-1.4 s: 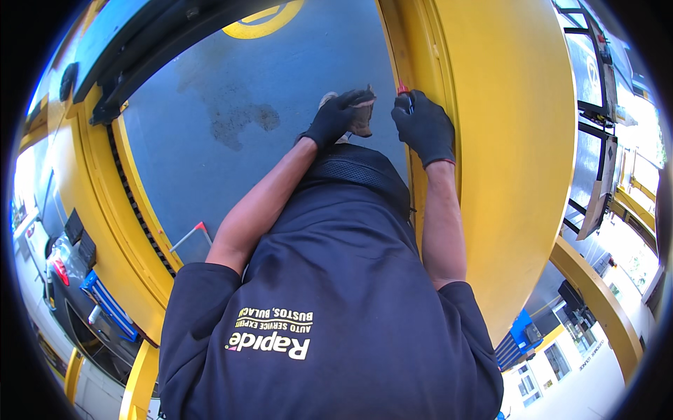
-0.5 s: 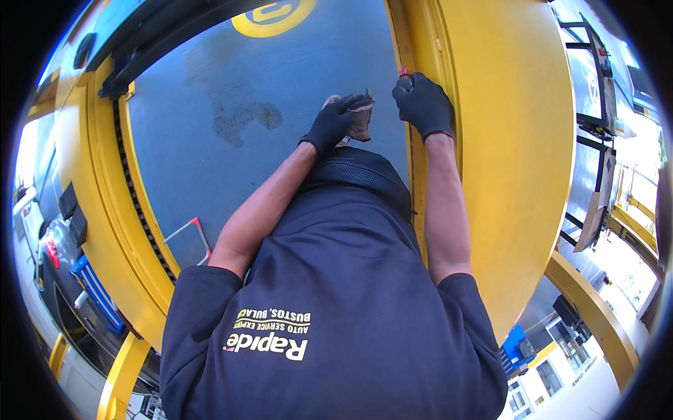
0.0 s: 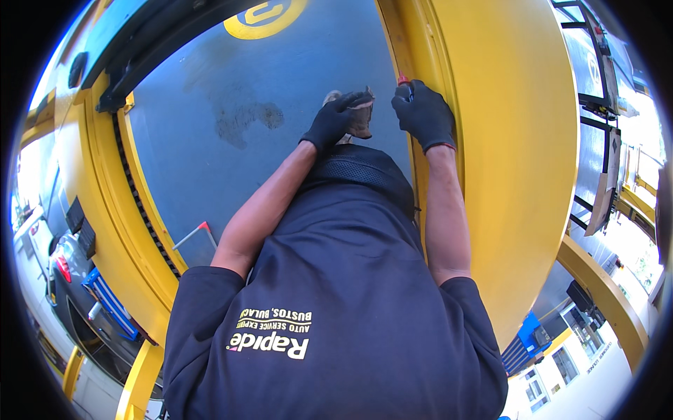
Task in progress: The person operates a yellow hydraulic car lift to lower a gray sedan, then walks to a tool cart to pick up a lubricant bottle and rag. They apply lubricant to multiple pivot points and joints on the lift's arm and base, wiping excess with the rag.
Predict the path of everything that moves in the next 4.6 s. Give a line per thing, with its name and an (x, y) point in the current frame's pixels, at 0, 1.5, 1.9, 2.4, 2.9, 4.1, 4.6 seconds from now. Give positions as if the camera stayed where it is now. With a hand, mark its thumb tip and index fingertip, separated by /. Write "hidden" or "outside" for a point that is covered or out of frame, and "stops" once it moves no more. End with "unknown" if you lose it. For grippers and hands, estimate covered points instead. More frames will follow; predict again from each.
lubricant bottle with red nozzle: (405, 93) (422, 152) (409, 142) (397, 131) stops
dirty brown rag: (360, 115) (364, 110) (375, 106) (372, 116) stops
left hand: (356, 113)/(365, 95) (368, 100)/(372, 94) (391, 102)/(393, 103) (392, 116)/(393, 121) (387, 120)/(396, 122) (389, 119)/(394, 125) (383, 119)/(393, 122)
right hand: (401, 94)/(411, 95) (415, 157)/(430, 139) (403, 147)/(418, 139) (397, 131)/(405, 130) (399, 129)/(408, 130) stops

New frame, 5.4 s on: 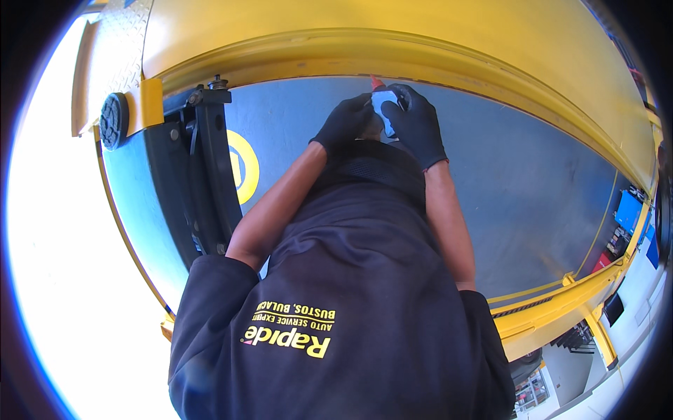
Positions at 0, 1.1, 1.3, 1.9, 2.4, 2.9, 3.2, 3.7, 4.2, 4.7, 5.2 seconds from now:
lubricant bottle with red nozzle: (385, 107) (395, 109) (401, 110) (403, 109) (410, 111) (416, 111) (419, 111) (419, 110) (426, 112) (433, 112) (439, 112)
dirty brown rag: (369, 122) (373, 117) (377, 116) (378, 115) (382, 114) (391, 112) (399, 106) (401, 105) (407, 105) (416, 106) (424, 106)
left hand: (372, 109)/(377, 97) (376, 109)/(382, 98) (377, 108)/(383, 98) (384, 104)/(390, 99) (391, 107)/(396, 99) (399, 112)/(404, 95) (400, 113)/(406, 93) (399, 113)/(407, 94) (404, 113)/(413, 94) (415, 115)/(423, 97) (426, 115)/(431, 96)
right hand: (385, 103)/(392, 90) (397, 105)/(404, 94) (401, 104)/(408, 95) (406, 103)/(411, 96) (412, 103)/(417, 100) (419, 102)/(422, 101) (423, 101)/(426, 102) (428, 102)/(428, 102) (433, 105)/(434, 104) (445, 105)/(441, 107) (450, 108)/(446, 109)

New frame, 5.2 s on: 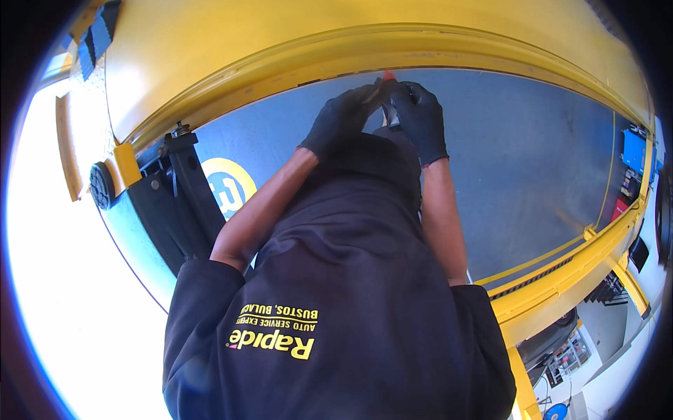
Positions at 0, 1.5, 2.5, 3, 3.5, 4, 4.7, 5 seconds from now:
lubricant bottle with red nozzle: (391, 98) (416, 99) (438, 99) (450, 99) (460, 96) (467, 97) (473, 92) (475, 92)
dirty brown rag: (371, 97) (397, 92) (422, 91) (435, 89) (444, 88) (454, 88) (460, 85) (461, 85)
left hand: (375, 105)/(378, 84) (396, 103)/(406, 85) (426, 101)/(430, 85) (437, 102)/(442, 86) (452, 99)/(449, 82) (455, 99)/(458, 86) (463, 90)/(460, 81) (463, 97)/(463, 80)
right hand: (400, 90)/(399, 91) (423, 90)/(421, 90) (445, 90)/(441, 92) (459, 91)/(454, 89) (468, 88)/(462, 88) (474, 90)/(470, 86) (476, 86)/(471, 80) (476, 86)/(470, 79)

